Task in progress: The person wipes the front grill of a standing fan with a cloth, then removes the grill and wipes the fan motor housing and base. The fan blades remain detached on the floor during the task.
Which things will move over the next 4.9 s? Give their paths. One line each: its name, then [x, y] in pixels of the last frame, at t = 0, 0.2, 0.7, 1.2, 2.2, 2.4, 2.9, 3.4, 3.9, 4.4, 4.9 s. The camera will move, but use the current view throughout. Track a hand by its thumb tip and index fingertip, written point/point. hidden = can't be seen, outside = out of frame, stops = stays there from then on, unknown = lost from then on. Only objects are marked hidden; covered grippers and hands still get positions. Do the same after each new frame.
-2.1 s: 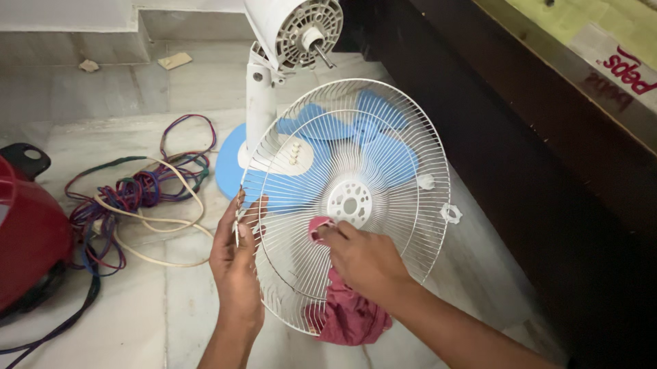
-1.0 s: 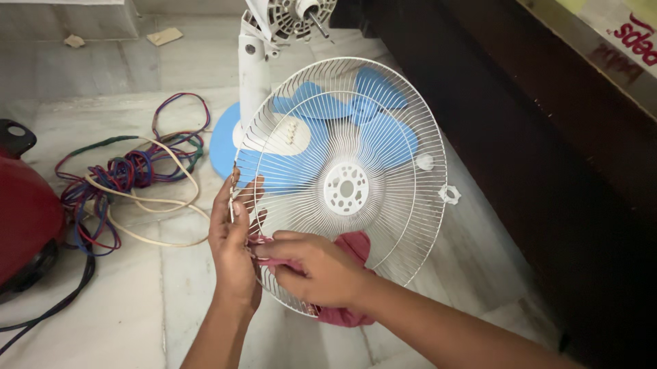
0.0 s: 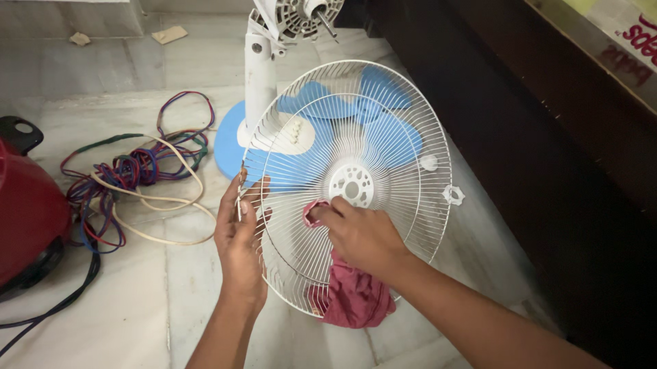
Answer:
dark pink cloth: [353, 287] [354, 286] [355, 288] [351, 295] [356, 263] [357, 266] [350, 288] [353, 297] [362, 286] [356, 293] [348, 302]
right hand: [335, 230]/[319, 214] [334, 230]/[323, 215] [343, 232]/[336, 215] [321, 252]/[307, 231] [285, 289]/[268, 276] [293, 292]/[274, 275] [306, 279]/[286, 261] [338, 245]/[323, 233] [370, 229]/[359, 211] [347, 242]/[333, 226] [313, 262]/[296, 242]

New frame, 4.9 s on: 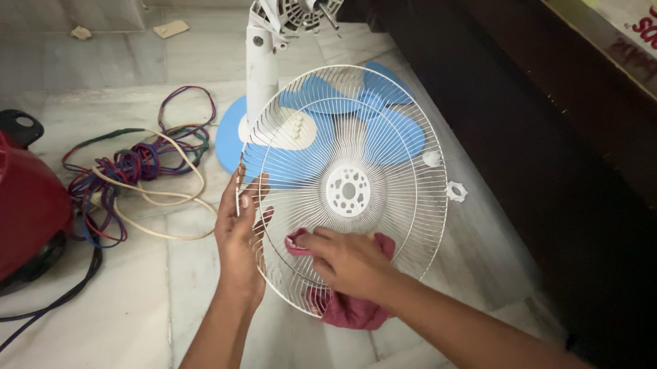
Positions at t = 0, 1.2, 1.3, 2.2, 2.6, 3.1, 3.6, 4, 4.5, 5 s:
white wire fan grill: [348, 191] [358, 199] [358, 199] [352, 196] [351, 195] [351, 195] [350, 194] stops
dark pink cloth: [351, 302] [344, 303] [349, 299] [346, 307] [348, 304] [355, 297] [351, 304] [350, 307] [357, 285] [351, 280]
left hand: [247, 194]/[244, 169] [250, 197]/[251, 169] [252, 196]/[251, 167] [240, 193]/[244, 167] [240, 193]/[244, 167] [244, 194]/[246, 166] [245, 193]/[246, 166] [243, 192]/[245, 166] [241, 193]/[243, 166] [245, 192]/[232, 159]
right hand: [317, 261]/[300, 241] [303, 286]/[289, 277] [302, 289]/[286, 278] [328, 272]/[308, 256] [342, 251]/[320, 232] [361, 243]/[341, 220] [345, 261]/[322, 239] [329, 265]/[305, 252] [314, 294]/[287, 272] [309, 332]/[286, 287]

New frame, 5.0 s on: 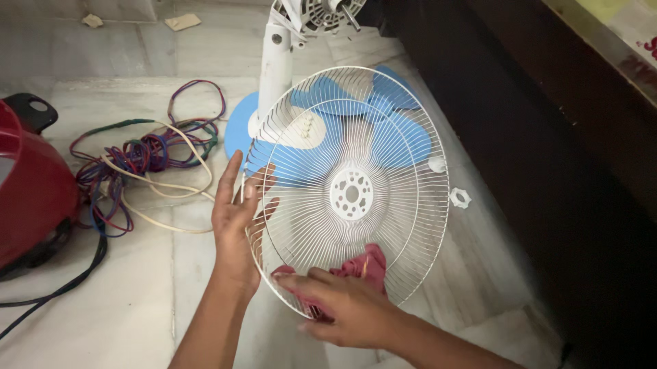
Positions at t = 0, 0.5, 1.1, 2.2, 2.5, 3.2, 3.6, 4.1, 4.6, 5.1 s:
white wire fan grill: [351, 194] [342, 195] [354, 184] [360, 180] [359, 182] [361, 185] [362, 184] [362, 187] [353, 188] [351, 186]
dark pink cloth: [354, 277] [320, 281] [304, 296] [320, 286] [315, 288] [310, 295] [310, 291] [318, 290] [313, 289] [310, 294]
left hand: [253, 186]/[241, 153] [259, 199]/[246, 172] [242, 191]/[245, 168] [244, 188]/[250, 165] [244, 188]/[250, 162] [247, 187]/[255, 162] [247, 186]/[255, 161] [247, 188]/[255, 164] [245, 187]/[249, 166] [239, 186]/[245, 164]
right hand: [311, 327]/[290, 282] [266, 255]/[260, 226] [281, 248]/[258, 220] [352, 227]/[339, 202] [330, 236]/[313, 212] [292, 260]/[267, 237] [309, 248]/[287, 231] [341, 263]/[326, 213] [332, 260]/[317, 223] [297, 269]/[276, 250]

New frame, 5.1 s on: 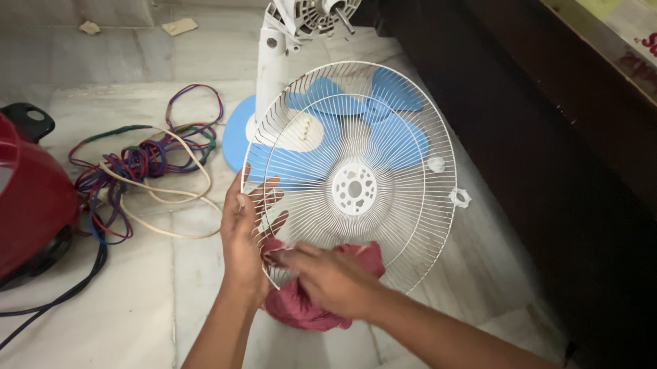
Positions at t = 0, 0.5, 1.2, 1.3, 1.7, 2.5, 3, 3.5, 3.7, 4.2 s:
white wire fan grill: [353, 189] [343, 191] [367, 190] [363, 189] [363, 188] [348, 187] [339, 185] [421, 187] [485, 176] [433, 207]
dark pink cloth: [313, 297] [316, 294] [352, 261] [349, 262] [363, 263] [355, 250] [359, 234] [459, 175] [550, 183] [539, 138]
left hand: [241, 190]/[247, 168] [234, 189]/[237, 169] [249, 199]/[250, 176] [246, 200]/[244, 178] [241, 201]/[241, 177] [225, 206]/[228, 181] [215, 218]/[214, 188] [238, 219]/[233, 192] [261, 221]/[254, 195] [338, 264]/[339, 241]
right hand: [300, 272]/[279, 253] [358, 234]/[343, 215] [354, 185]/[352, 178] [347, 197]/[345, 190] [377, 255]/[370, 231] [355, 241]/[355, 224] [375, 179]/[376, 140] [468, 124]/[458, 141] [573, 114]/[538, 117] [565, 50]/[528, 42]

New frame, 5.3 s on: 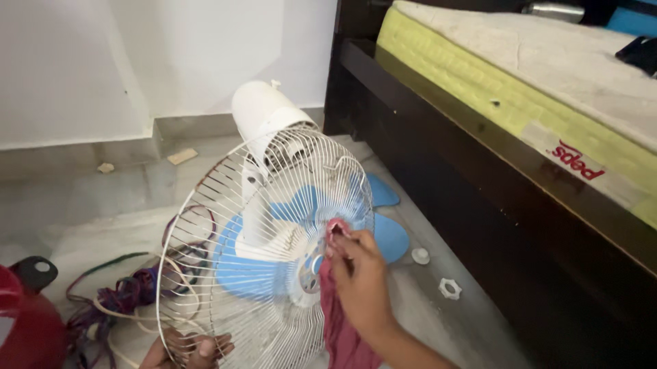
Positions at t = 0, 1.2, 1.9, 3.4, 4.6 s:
dark pink cloth: [342, 313] [356, 328] [363, 349] [393, 301] [300, 294]
white fan body with motor and blue base: [262, 179] [262, 179] [262, 179] [262, 179] [300, 237]
left hand: [207, 336]/[199, 329] [204, 337]/[186, 316] [204, 335]/[190, 314] [233, 335]/[228, 297] [357, 160]/[307, 141]
right hand: [333, 250]/[330, 234] [336, 354]/[320, 304] [356, 287]/[363, 236] [384, 217]/[369, 218] [302, 255]/[299, 267]

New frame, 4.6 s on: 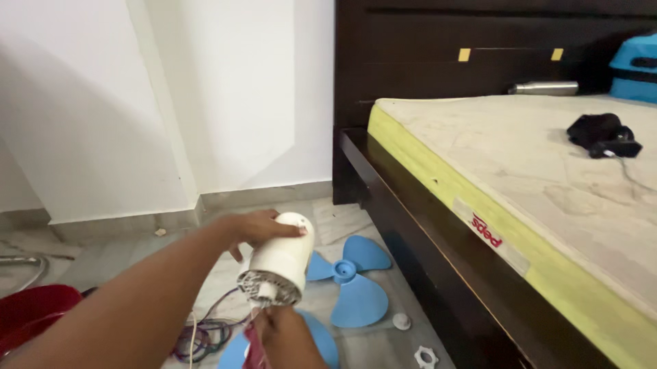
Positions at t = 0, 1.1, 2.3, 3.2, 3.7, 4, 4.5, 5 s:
dark pink cloth: [255, 346] [291, 285] [293, 290] [306, 291] [294, 308] [295, 308] [289, 320] [295, 292]
white fan body with motor and blue base: [273, 295] [264, 295] [265, 298] [267, 291] [265, 291] [264, 291] [265, 290] [262, 282]
left hand: [302, 233]/[276, 215] [315, 236]/[306, 224] [314, 226]/[305, 224] [309, 228]/[306, 222] [310, 226]/[304, 223] [310, 222]/[304, 223] [306, 222]/[302, 222] [293, 208]/[278, 212]
right hand: [257, 313]/[258, 322] [291, 289]/[288, 267] [293, 274]/[291, 256] [314, 266]/[320, 248] [285, 302]/[284, 286] [288, 300]/[286, 277] [292, 292]/[288, 298] [292, 282]/[295, 270]

